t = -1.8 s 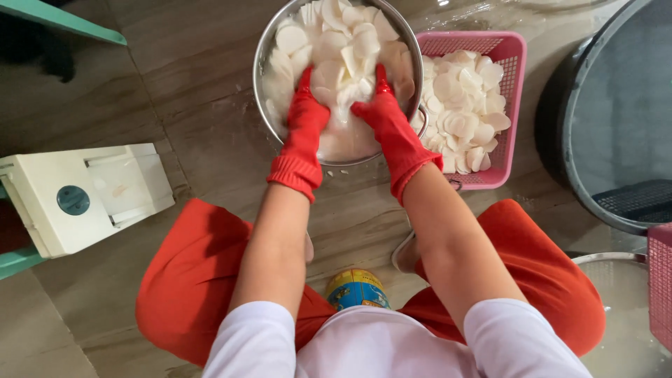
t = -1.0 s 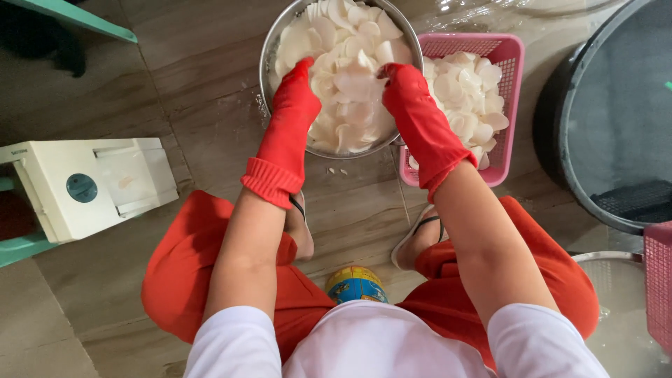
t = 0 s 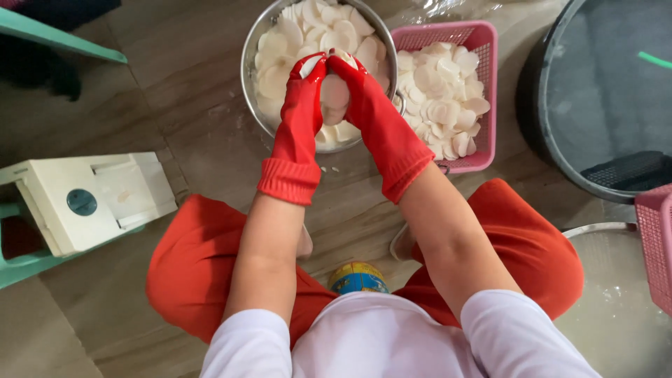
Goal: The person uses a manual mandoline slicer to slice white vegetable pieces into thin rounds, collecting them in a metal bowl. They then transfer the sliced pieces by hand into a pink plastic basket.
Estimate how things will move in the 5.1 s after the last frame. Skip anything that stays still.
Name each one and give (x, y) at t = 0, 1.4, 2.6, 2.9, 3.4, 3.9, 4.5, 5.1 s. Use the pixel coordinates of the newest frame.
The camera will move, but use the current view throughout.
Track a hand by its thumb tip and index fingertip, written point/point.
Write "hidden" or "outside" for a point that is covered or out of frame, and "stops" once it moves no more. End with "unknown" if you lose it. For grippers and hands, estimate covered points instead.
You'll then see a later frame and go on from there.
handful of white vegetable slices: hidden hidden (320, 110) (320, 109) (327, 70) (420, 48) hidden hidden
left hand: (324, 60)/(328, 53) (310, 89)/(289, 90) (293, 91)/(287, 92) (306, 95)/(307, 79) (309, 33)/(312, 26) (411, 19)/(408, 7) (329, 65)/(324, 48) (307, 61)/(270, 57)
right hand: (341, 55)/(328, 56) (328, 94)/(345, 83) (340, 82)/(346, 84) (328, 110)/(324, 87) (361, 48)/(350, 58) (450, 38)/(436, 49) (492, 19)/(481, 15) (352, 105)/(370, 67)

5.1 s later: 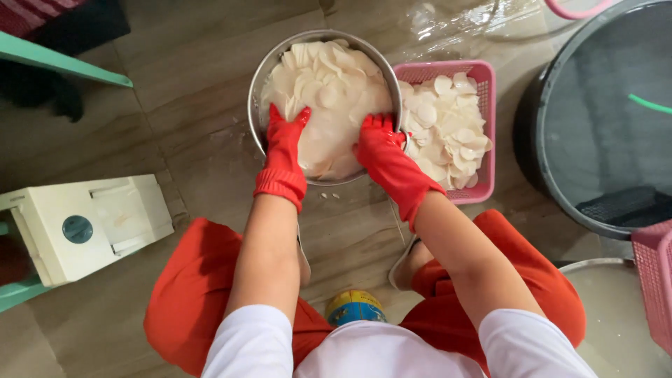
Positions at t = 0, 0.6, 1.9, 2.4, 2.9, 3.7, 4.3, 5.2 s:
left hand: (310, 107)/(274, 101) (314, 108)/(286, 86) (319, 124)/(317, 110) (298, 136)/(295, 98) (333, 136)/(310, 139) (315, 115)/(318, 92) (330, 118)/(308, 117) (309, 122)/(297, 116)
right hand: (353, 151)/(371, 116) (353, 151)/(363, 117) (343, 127)/(345, 102) (365, 126)/(367, 105) (337, 134)/(364, 132) (358, 121)/(357, 99) (332, 117)/(343, 122) (355, 112)/(355, 127)

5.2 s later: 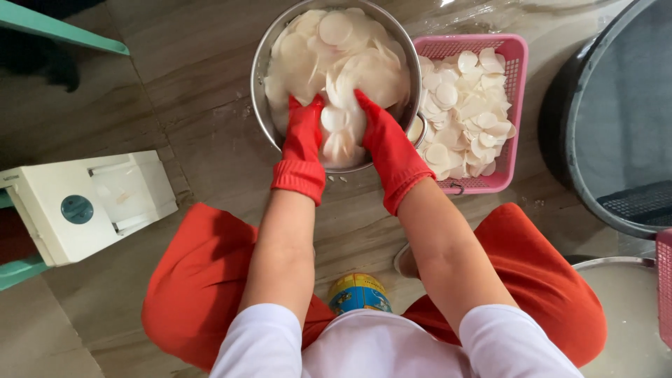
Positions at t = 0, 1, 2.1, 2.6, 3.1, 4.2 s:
handful of white vegetable slices: hidden (343, 128) (470, 77) hidden hidden hidden
left hand: (314, 88)/(302, 82) (325, 103)/(320, 95) (457, 65)/(451, 46) (356, 72)/(328, 55) (325, 94)/(308, 102) (315, 84)/(297, 67)
right hand: (365, 79)/(364, 96) (405, 95)/(378, 95) (497, 66)/(479, 63) (479, 52)/(471, 45) (362, 72)/(365, 93) (356, 90)/(378, 77)

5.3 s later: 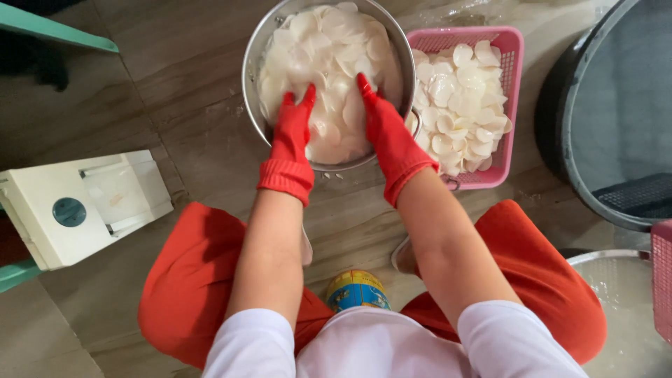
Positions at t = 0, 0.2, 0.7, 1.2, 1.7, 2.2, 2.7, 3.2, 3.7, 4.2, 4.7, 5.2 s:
handful of white vegetable slices: (336, 116) (339, 115) (347, 87) (458, 86) (455, 99) hidden hidden hidden hidden hidden hidden hidden
single white vegetable slice: hidden hidden hidden hidden hidden (541, 92) (541, 92) (541, 92) (501, 89) (508, 86) (494, 98) (501, 97)
left hand: (313, 90)/(295, 93) (335, 89)/(318, 96) (326, 69)/(337, 56) (453, 63)/(446, 52) (363, 88)/(351, 60) (365, 80)/(359, 66) (352, 82)/(352, 51) (303, 129)/(308, 104) (305, 135)/(292, 137) (306, 129)/(294, 138) (298, 142)/(292, 143) (286, 152)/(285, 145)
right hand: (369, 82)/(363, 90) (377, 83)/(354, 94) (363, 59)/(343, 69) (485, 65)/(469, 78) (486, 71)/(483, 68) (403, 87)/(415, 74) (414, 93)/(420, 82) (504, 97)/(505, 91) (501, 84)/(500, 95) (485, 97)/(493, 101) (487, 99)/(494, 108) (497, 97)/(505, 99)

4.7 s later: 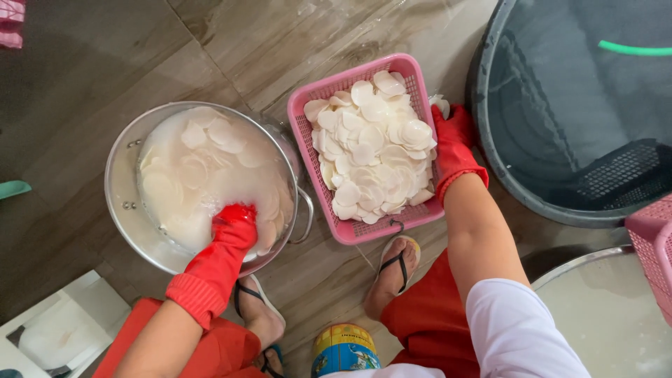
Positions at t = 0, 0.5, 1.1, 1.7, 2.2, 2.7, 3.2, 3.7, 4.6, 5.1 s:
pink plastic basket with metal hook: (368, 149) (368, 149) (368, 149) (372, 137) (384, 149) (421, 167) (263, 202) (221, 178) (210, 183) (198, 163)
single white vegetable slice: (440, 105) (447, 101) (381, 101) (381, 101) hidden hidden hidden hidden hidden hidden
left hand: (251, 217)/(247, 217) (248, 224)/(247, 214) (254, 190)/(248, 167) (339, 188)/(319, 170) (339, 184)/(326, 175) (352, 190)/(337, 175) (234, 228)/(217, 214) (196, 211)/(165, 201) (264, 186)/(257, 161) (163, 204)/(131, 188)
right hand: (434, 105)/(449, 108) (443, 103)/(454, 100) (431, 152)/(450, 136) (434, 166)/(442, 151) (448, 159)/(456, 144) (505, 176)/(518, 153) (381, 175)/(386, 139) (332, 165)/(339, 138) (325, 163)/(326, 132) (332, 147)/(336, 113)

